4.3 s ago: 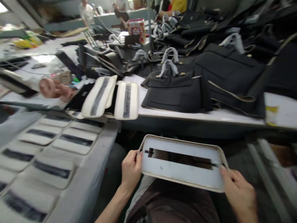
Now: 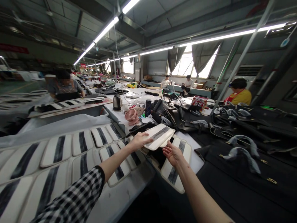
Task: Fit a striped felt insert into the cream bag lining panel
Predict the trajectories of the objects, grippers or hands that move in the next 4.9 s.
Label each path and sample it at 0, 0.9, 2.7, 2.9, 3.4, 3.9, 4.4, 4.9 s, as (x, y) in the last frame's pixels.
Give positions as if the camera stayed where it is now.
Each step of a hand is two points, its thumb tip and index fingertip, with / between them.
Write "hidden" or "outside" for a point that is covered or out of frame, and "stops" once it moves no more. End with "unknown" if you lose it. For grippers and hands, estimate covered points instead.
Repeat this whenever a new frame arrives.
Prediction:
cream panel with dark stripe: (158, 136) (118, 105) hidden hidden hidden outside hidden hidden
left hand: (153, 141)/(149, 135) (109, 91)/(115, 98) outside outside outside outside outside outside
right hand: (166, 143)/(167, 146) (163, 150)/(164, 151) unknown

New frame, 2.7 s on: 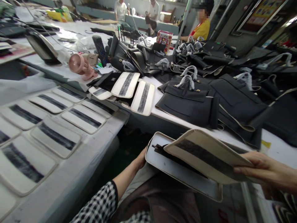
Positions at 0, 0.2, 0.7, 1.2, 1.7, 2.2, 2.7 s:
cream panel with dark stripe: (211, 157) (212, 157) (192, 159) (187, 162) stops
black bag body with cream lining rim: (179, 168) (179, 170) (180, 175) (181, 177) (182, 171) stops
right hand: (233, 171)/(231, 174) (230, 165)/(229, 170) (204, 158)/(198, 160) (190, 159)/(191, 156) (167, 161)/(162, 145) (155, 156)/(152, 142) (152, 156)/(152, 142)

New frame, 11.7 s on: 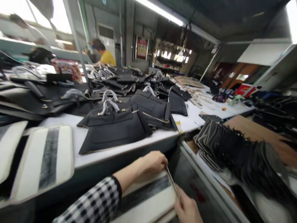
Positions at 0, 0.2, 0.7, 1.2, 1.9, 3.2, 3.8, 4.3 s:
cream panel with dark stripe: (142, 197) (136, 206) (136, 208) (136, 208) (132, 203) (130, 204) (123, 211) (157, 188)
black bag body with cream lining rim: (151, 211) outside outside outside (136, 222) outside outside (161, 195)
left hand: (164, 167)/(167, 168) (162, 166)/(167, 168) (165, 170)/(167, 170) (167, 174)/(167, 170) (167, 193)/(170, 189) (168, 192)/(171, 187) (161, 189)/(169, 187) (161, 188)/(168, 187)
right hand: (175, 196)/(171, 183) (177, 198)/(174, 184) (176, 197)/(173, 182) (176, 186)/(171, 181) (174, 180)/(171, 179) (170, 178)/(174, 181) (168, 187)/(172, 178) (172, 190)/(173, 177)

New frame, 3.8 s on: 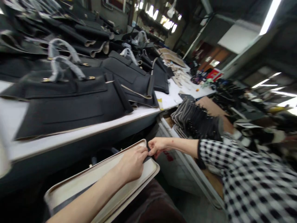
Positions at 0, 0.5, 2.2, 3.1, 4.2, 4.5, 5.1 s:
cream panel with dark stripe: (102, 189) (139, 161) (121, 167) (120, 172) (120, 178) (119, 181) (116, 183)
black bag body with cream lining rim: (109, 198) (143, 166) (114, 161) (115, 159) (124, 200) (122, 203) (119, 210)
left hand: (143, 162)/(151, 158) (143, 161)/(149, 159) (129, 154)/(136, 144) (133, 155)/(136, 146) (92, 169)/(94, 167) (91, 169)/(92, 168) (74, 182)/(75, 178)
right hand: (149, 158)/(153, 150) (153, 160)/(154, 149) (108, 152)/(113, 157) (108, 144)/(115, 150) (101, 150)/(111, 155) (95, 153)/(109, 156) (87, 162)/(101, 164)

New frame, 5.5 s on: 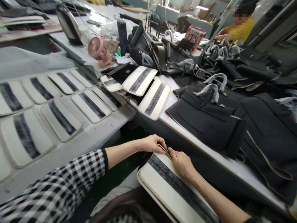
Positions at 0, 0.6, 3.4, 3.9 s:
cream panel with dark stripe: (177, 189) (177, 188) (184, 189) (184, 190)
black bag body with cream lining rim: (165, 204) (164, 203) (168, 194) (174, 200)
left hand: (165, 154)/(166, 151) (165, 151)/(161, 150) outside outside
right hand: (169, 148)/(167, 158) (162, 146)/(160, 157) outside/(195, 204) unknown

